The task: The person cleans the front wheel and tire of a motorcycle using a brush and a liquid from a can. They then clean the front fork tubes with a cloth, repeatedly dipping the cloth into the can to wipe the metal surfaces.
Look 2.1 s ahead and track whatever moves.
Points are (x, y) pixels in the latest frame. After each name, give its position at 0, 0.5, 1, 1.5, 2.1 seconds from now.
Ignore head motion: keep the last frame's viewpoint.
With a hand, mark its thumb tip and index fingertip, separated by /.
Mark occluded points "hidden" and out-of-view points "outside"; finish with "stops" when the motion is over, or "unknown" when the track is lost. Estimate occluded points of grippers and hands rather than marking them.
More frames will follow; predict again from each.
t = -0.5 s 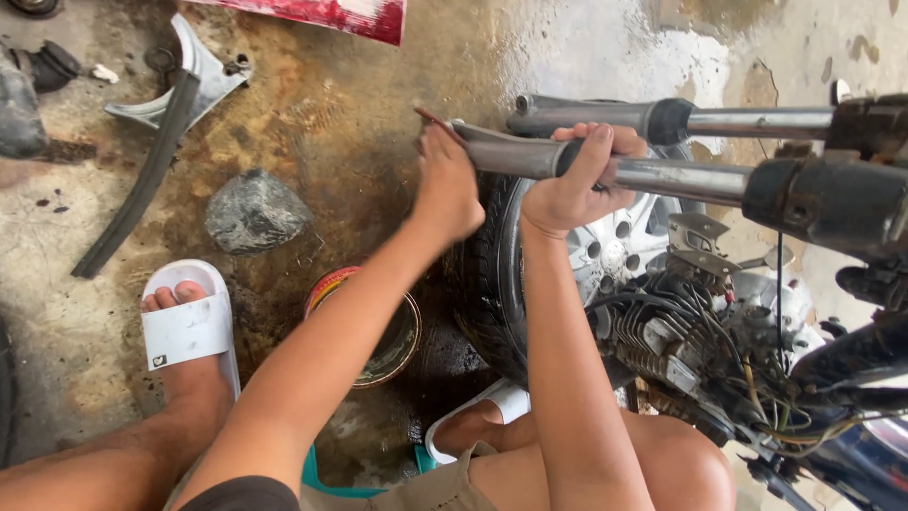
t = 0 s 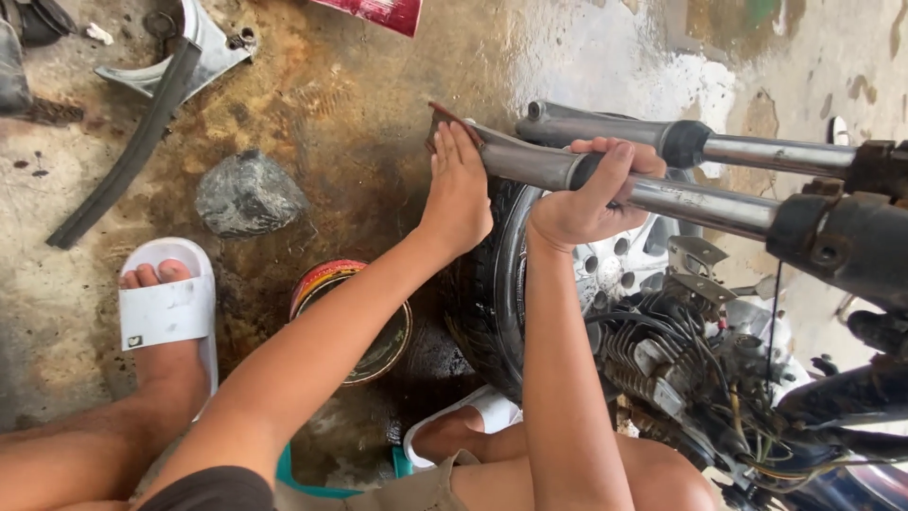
left hand: (478, 207)/(453, 129) (500, 200)/(463, 124) (464, 192)/(441, 142) (426, 327)/(424, 334) (393, 273)/(389, 272)

